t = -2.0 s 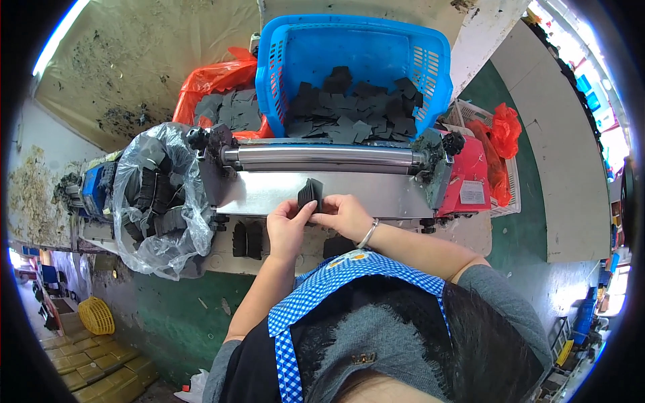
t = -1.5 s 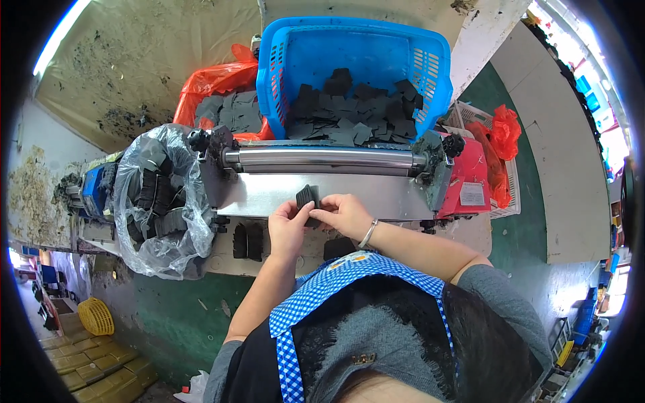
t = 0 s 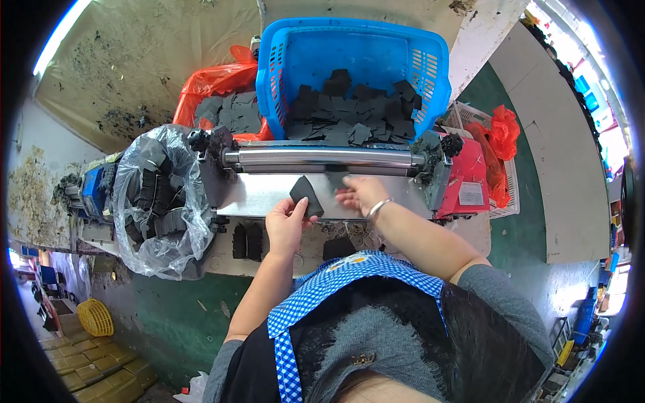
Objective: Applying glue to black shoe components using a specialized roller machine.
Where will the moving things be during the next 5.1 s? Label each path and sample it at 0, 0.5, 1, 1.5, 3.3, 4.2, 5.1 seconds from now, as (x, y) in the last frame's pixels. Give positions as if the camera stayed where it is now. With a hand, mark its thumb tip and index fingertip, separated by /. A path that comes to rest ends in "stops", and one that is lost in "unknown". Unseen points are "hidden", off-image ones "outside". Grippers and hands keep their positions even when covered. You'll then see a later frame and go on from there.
small stack of black shoe pieces: (305, 195) (307, 195) (308, 194) (315, 204) hidden hidden hidden
thick stack of black shoe pieces: hidden hidden hidden hidden (321, 197) (281, 200) (286, 198)
left hand: (306, 199)/(308, 202) (307, 197)/(306, 205) (310, 201)/(312, 203) (308, 200)/(310, 208) (309, 224)/(286, 198) (294, 201)/(292, 188) (299, 201)/(295, 193)
right hand: (340, 178)/(338, 186) (327, 196)/(326, 200) (320, 206)/(322, 207) (325, 201)/(324, 206) (329, 223)/(329, 192) (336, 195)/(336, 203) (335, 192)/(335, 199)

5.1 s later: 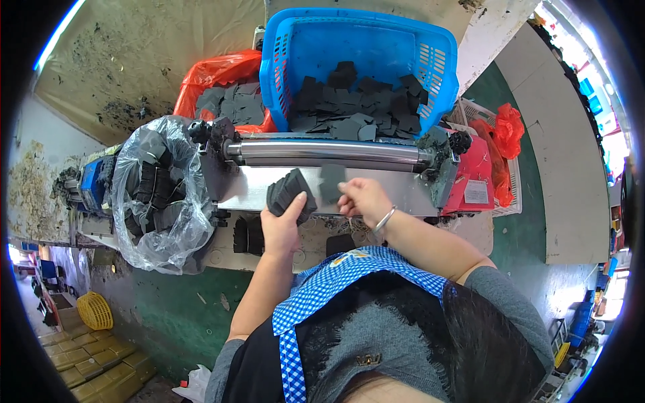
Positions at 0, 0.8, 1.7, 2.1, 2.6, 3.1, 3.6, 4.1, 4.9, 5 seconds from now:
right hand: (340, 186)/(339, 194) (346, 178)/(345, 185) (331, 193)/(329, 198) (333, 189)/(332, 197) (333, 188)/(332, 194) (352, 185)/(347, 191) (350, 172)/(349, 180) (335, 187)/(335, 193) (335, 192)/(335, 202) (332, 191)/(333, 204)

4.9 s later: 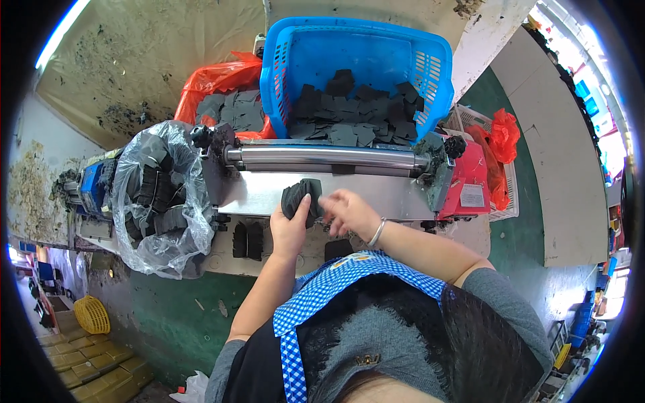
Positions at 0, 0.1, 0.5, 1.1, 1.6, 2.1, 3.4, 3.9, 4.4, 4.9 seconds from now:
thick stack of black shoe pieces: (299, 199) (293, 200) (291, 200) (294, 198) (301, 197) (300, 198) (300, 200) (282, 202) (290, 203) (290, 198)
left hand: (303, 196)/(304, 193) (301, 196)/(304, 194) (298, 194)/(303, 195) (302, 192)/(308, 196) (313, 197)/(314, 197) (316, 200)/(316, 197) (309, 203)/(311, 193) (291, 202)/(287, 192) (299, 202)/(291, 195) (300, 199)/(291, 190)
right hand: (333, 197)/(333, 207) (331, 196)/(332, 209) (335, 191)/(336, 200) (337, 188)/(337, 196) (322, 205)/(326, 206) (323, 211)/(326, 207) (328, 204)/(332, 197) (350, 182)/(344, 191) (333, 193)/(327, 203) (342, 185)/(336, 195)

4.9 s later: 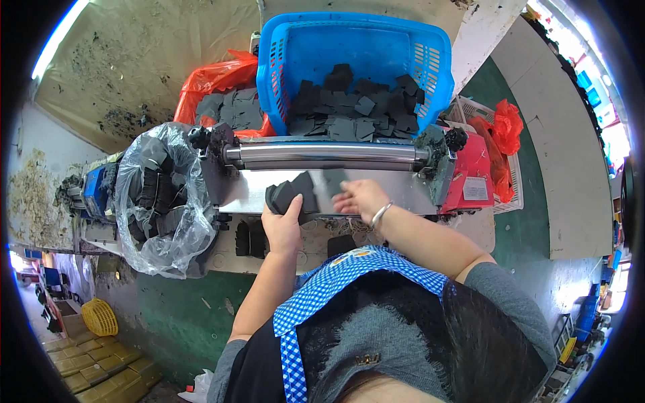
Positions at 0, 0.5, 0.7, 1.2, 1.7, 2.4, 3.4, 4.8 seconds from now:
left hand: (300, 196)/(290, 187) (304, 194)/(295, 186) (305, 193)/(299, 185) (297, 191)/(295, 188) (310, 201)/(308, 194) stops
right hand: (343, 181)/(337, 191) (342, 174)/(339, 186) (329, 188)/(331, 198) (335, 189)/(336, 188) (323, 212)/(322, 196) (326, 202)/(326, 204) (320, 205)/(320, 204) (321, 205)/(320, 204)

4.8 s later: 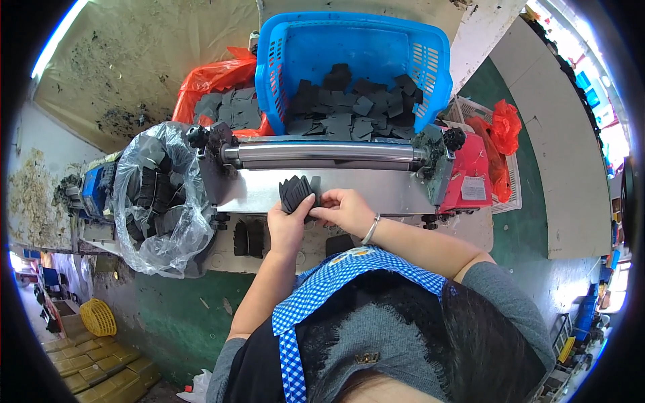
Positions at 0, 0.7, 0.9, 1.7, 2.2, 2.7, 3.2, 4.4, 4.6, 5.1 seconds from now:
thick stack of black shoe pieces: (296, 194) (286, 192) (296, 194) (296, 193) (299, 194) (312, 197) (317, 189) (302, 203) (301, 204) (314, 199)
left hand: (307, 195)/(305, 194) (299, 196)/(296, 192) (309, 197)/(306, 195) (308, 194)/(307, 194) (308, 194)/(310, 197) (321, 195)/(320, 193) (323, 191)/(323, 191) (303, 200)/(307, 198) (301, 198)/(310, 197) (308, 206)/(313, 209)
right hand: (319, 204)/(318, 203) (341, 180)/(338, 188) (321, 203)/(320, 208) (318, 202)/(319, 206) (322, 198)/(322, 207) (330, 198)/(329, 205) (339, 192)/(341, 202) (344, 179)/(342, 191) (335, 197)/(336, 207) (330, 207)/(330, 216)

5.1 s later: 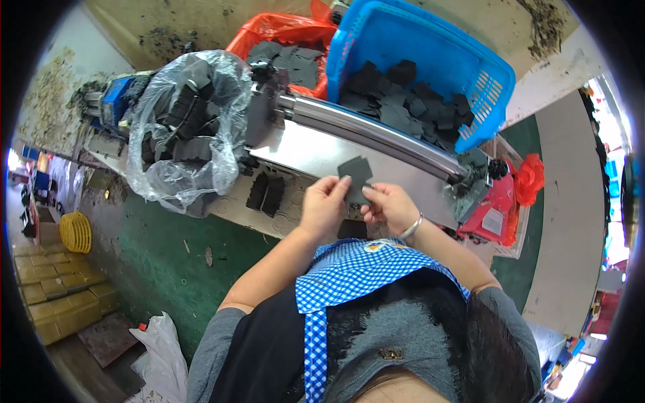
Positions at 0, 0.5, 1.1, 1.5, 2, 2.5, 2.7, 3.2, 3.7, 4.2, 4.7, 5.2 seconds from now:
thick stack of black shoe pieces: (354, 175) (341, 189) (349, 175) hidden hidden hidden hidden hidden hidden hidden hidden hidden
stack of black shoe pieces: (352, 230) (352, 230) (352, 230) (352, 230) (365, 228) (351, 165) (349, 167) (337, 168) (334, 162) (340, 169) (339, 168) (333, 164)
single black shoe piece: hidden (367, 183) (404, 159) hidden hidden hidden hidden hidden hidden hidden hidden hidden
left hand: (346, 180)/(349, 185) (333, 180)/(336, 184) (343, 186)/(341, 190) (353, 234)/(347, 217) (349, 240)/(351, 224) (363, 171)/(363, 164) (357, 172)/(355, 162) (341, 166)/(342, 161) (343, 163)/(341, 164) (347, 174)/(345, 167) (344, 172)/(346, 165) (340, 169)/(338, 159)
right hand: (368, 189)/(363, 198) (375, 189)/(370, 202) (393, 178)/(382, 191) (415, 165)/(408, 171) (371, 222)/(372, 207) (361, 196)/(369, 169) (368, 187)/(371, 175) (371, 178)/(369, 185) (378, 169)/(375, 180) (363, 176)/(361, 178) (369, 175)/(365, 178) (378, 175)/(373, 181)

